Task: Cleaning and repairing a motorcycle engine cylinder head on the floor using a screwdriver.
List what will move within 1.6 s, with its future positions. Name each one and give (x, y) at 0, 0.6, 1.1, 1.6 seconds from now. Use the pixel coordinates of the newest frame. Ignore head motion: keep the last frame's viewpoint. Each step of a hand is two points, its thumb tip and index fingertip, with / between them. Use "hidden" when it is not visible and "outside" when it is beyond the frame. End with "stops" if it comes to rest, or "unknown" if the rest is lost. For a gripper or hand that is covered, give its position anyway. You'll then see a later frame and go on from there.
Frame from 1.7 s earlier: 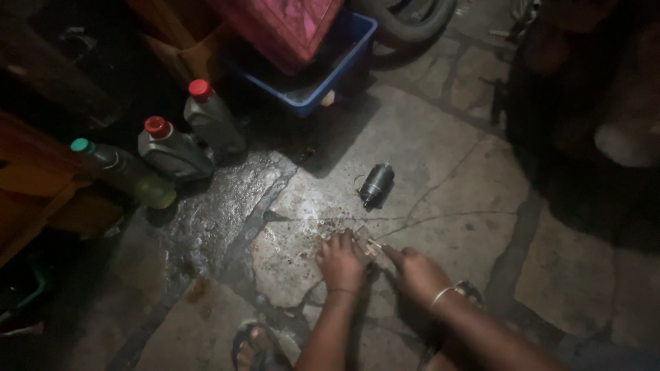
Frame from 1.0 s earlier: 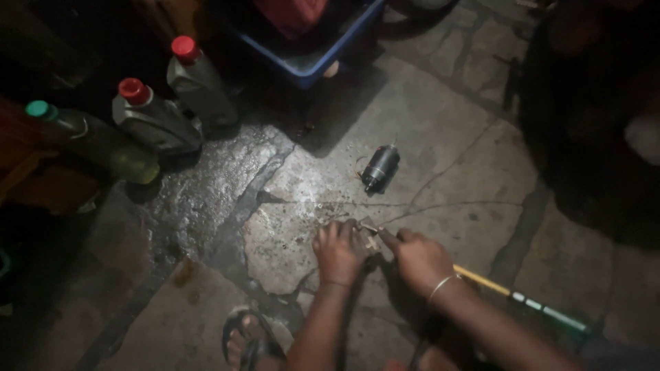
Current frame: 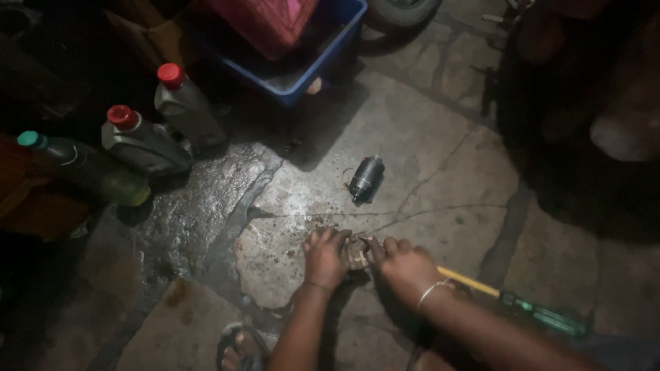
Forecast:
long yellow screwdriver with green handle: (476, 285) (432, 280) (465, 290) (480, 269)
right hand: (390, 271)/(374, 237) (388, 239)/(376, 219) (387, 269)/(369, 239) (432, 227)/(428, 223)

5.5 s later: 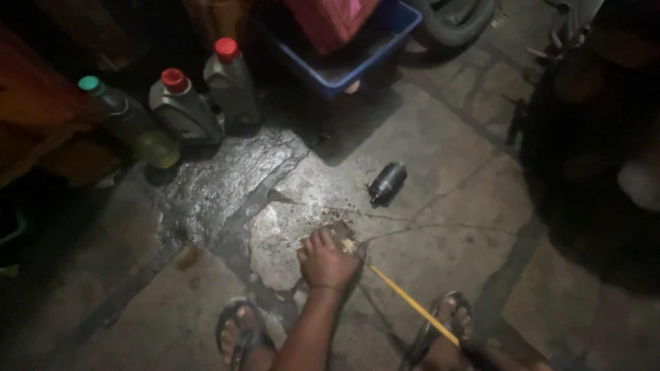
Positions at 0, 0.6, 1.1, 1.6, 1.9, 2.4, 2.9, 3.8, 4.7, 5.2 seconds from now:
finned metal cylinder head: (345, 245) (339, 248) (341, 249) (335, 246) (332, 252) (333, 251) (334, 251) (331, 250) (340, 254) (333, 255)
long yellow screwdriver with green handle: (433, 321) (424, 319) (439, 316) (433, 329) (438, 331) (438, 329) (438, 321) (439, 308) (453, 260) (428, 317)
left hand: (359, 245)/(325, 229) (358, 249)/(319, 233) (344, 251)/(321, 232) (352, 247)/(316, 232) (349, 252)/(314, 233) (349, 254)/(317, 234) (348, 255)/(316, 234) (348, 258)/(314, 233) (355, 273)/(325, 235) (349, 265)/(320, 234)
right hand: (471, 369)/(454, 348) (472, 359)/(457, 329) (500, 328)/(500, 341) (511, 353)/(506, 346) (508, 347)/(507, 348) (503, 346)/(499, 346) (505, 356)/(498, 350) (497, 334)/(485, 323) (518, 266)/(483, 242) (571, 309)/(556, 305)

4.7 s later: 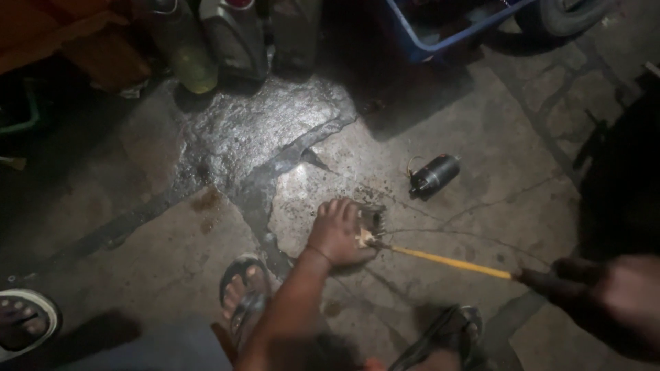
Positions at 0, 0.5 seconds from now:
long yellow screwdriver with green handle: (490, 272) (422, 310)
right hand: (567, 302)/(532, 263) (576, 347)/(561, 338)

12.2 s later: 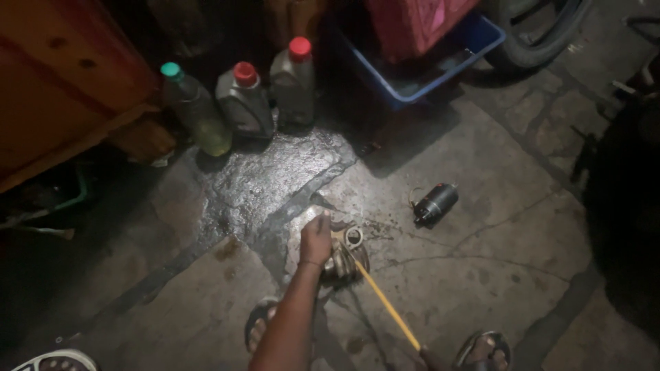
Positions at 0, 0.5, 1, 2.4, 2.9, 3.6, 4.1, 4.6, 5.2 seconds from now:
finned metal cylinder head: (345, 255) (342, 251) (338, 261) (339, 259) (352, 247) (355, 252) (352, 252) (352, 251) (359, 256)
long yellow screwdriver with green handle: hidden hidden (412, 311) hidden hidden (435, 326) (466, 267) (426, 308) (433, 302)
left hand: (326, 212)/(329, 218) (325, 211)/(330, 219) (319, 216)/(328, 224) (308, 211)/(332, 228) (319, 216)/(330, 227) (324, 229)/(331, 228) (325, 228)/(331, 228) stops

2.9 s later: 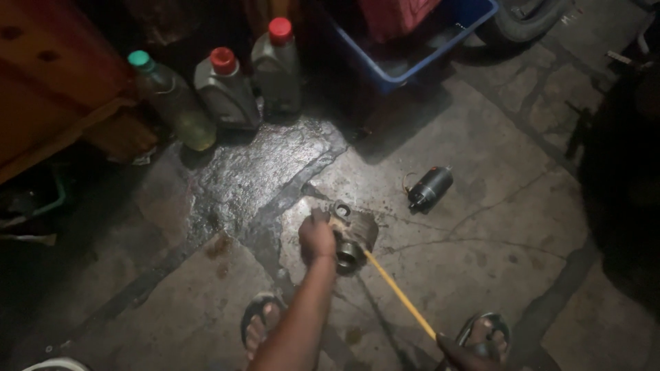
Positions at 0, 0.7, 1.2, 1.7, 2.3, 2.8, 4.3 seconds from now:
finned metal cylinder head: (349, 237) (352, 241) (350, 242) (350, 241) (356, 246) (363, 237) (362, 236)
long yellow screwdriver with green handle: hidden (437, 311) (467, 253) (428, 294) (435, 288) (432, 283) (450, 276)
left hand: (313, 207)/(326, 218) (319, 220)/(327, 219) (320, 219)/(327, 219) (317, 217)/(324, 218) (321, 214)/(323, 220) (378, 248)/(339, 214) (369, 224)/(339, 219)

